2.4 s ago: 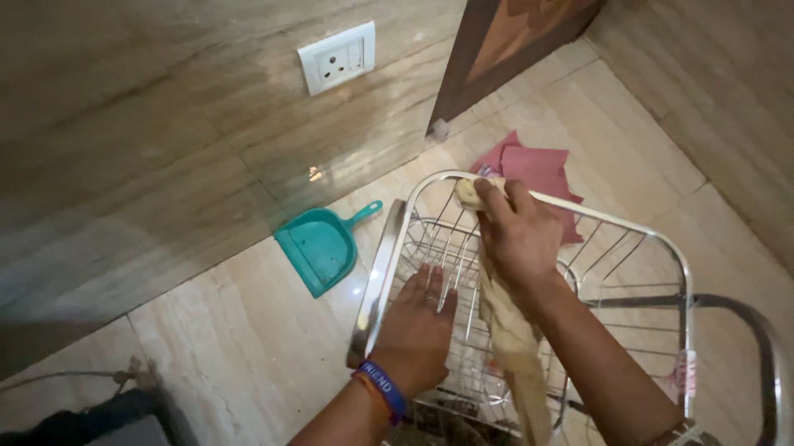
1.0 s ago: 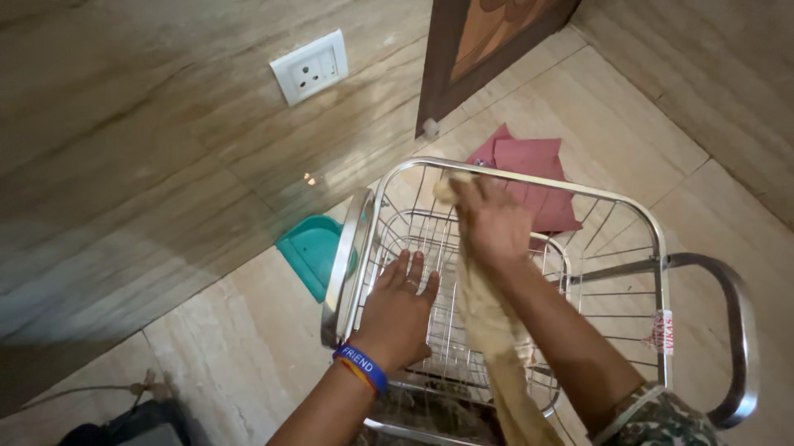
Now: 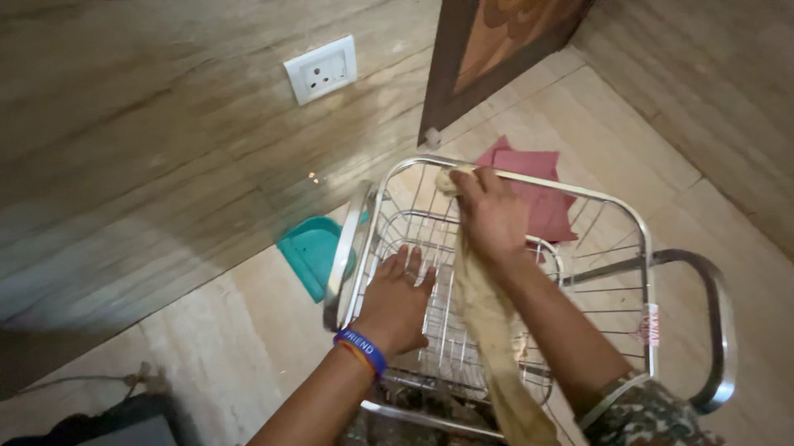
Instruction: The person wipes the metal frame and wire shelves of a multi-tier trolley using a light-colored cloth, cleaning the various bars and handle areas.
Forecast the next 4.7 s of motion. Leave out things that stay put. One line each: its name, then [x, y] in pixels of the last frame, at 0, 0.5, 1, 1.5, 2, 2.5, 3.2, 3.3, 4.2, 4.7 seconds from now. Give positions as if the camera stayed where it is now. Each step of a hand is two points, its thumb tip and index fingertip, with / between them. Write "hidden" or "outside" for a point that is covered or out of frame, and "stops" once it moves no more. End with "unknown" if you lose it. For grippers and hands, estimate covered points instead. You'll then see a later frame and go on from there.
right hand: [458, 199]/[452, 180] [476, 188]/[474, 164] [486, 216]/[475, 200] [480, 219]/[470, 198] [483, 205]/[477, 186] [476, 211]/[466, 194] [477, 198]/[469, 180] [470, 217]/[462, 202] [479, 199]/[467, 183] [473, 198]/[467, 184]

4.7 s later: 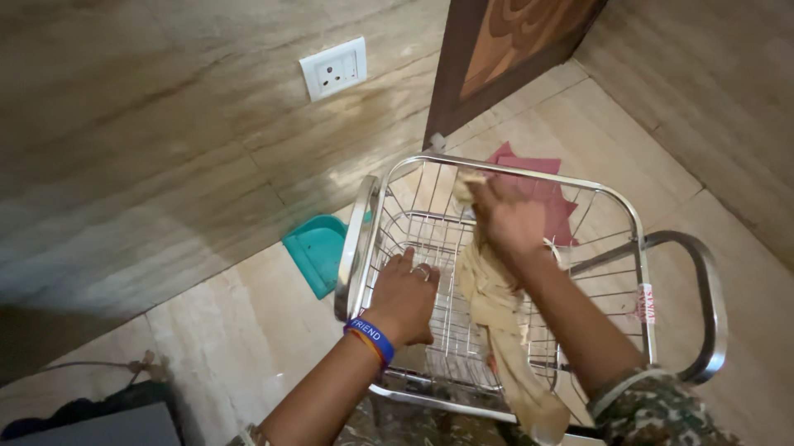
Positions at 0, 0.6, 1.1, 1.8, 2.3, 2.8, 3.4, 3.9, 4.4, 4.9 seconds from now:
pale yellow cloth: [494, 301] [500, 298] [498, 312] [504, 308] [503, 298] [536, 293] [508, 286] [580, 231] [494, 226] [529, 257]
left hand: [429, 343]/[434, 269] [464, 275]/[476, 234] [465, 268]/[469, 248] [460, 273]/[464, 258] [459, 273]/[459, 260] [476, 288]/[472, 247] [527, 254]/[529, 241] [539, 275]/[526, 214] [505, 228]/[512, 209] [518, 266]/[506, 257]
right hand: [478, 201]/[472, 188] [506, 215]/[509, 180] [492, 234]/[488, 214] [508, 209]/[501, 194] [506, 206]/[501, 189] [539, 244]/[532, 215] [563, 267]/[519, 257] [602, 232]/[609, 206] [499, 284]/[584, 194] [535, 252]/[554, 201]

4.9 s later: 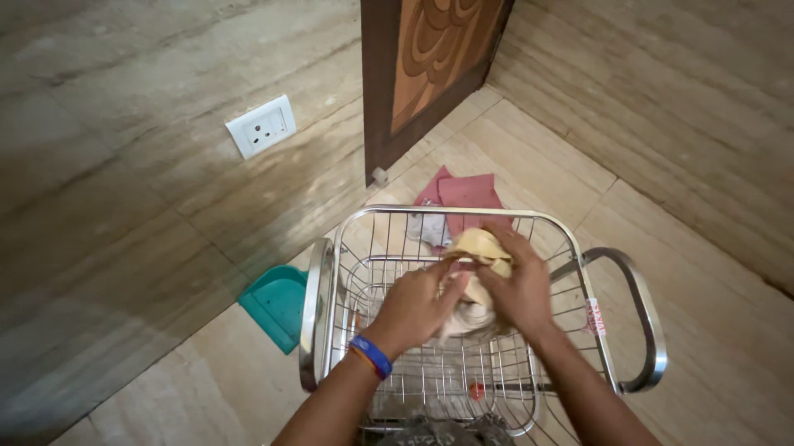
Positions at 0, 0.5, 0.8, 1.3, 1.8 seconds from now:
pale yellow cloth: [474, 273] [462, 223] [454, 249] [452, 221] [465, 236]
left hand: [465, 283]/[455, 275] [450, 343]/[444, 276] [448, 342]/[441, 277] [449, 346]/[444, 279] [452, 349]/[447, 281]
right hand: [478, 266]/[485, 217] [466, 244]/[456, 213] [450, 273]/[448, 246] [454, 247]/[450, 213] [472, 247]/[470, 225]

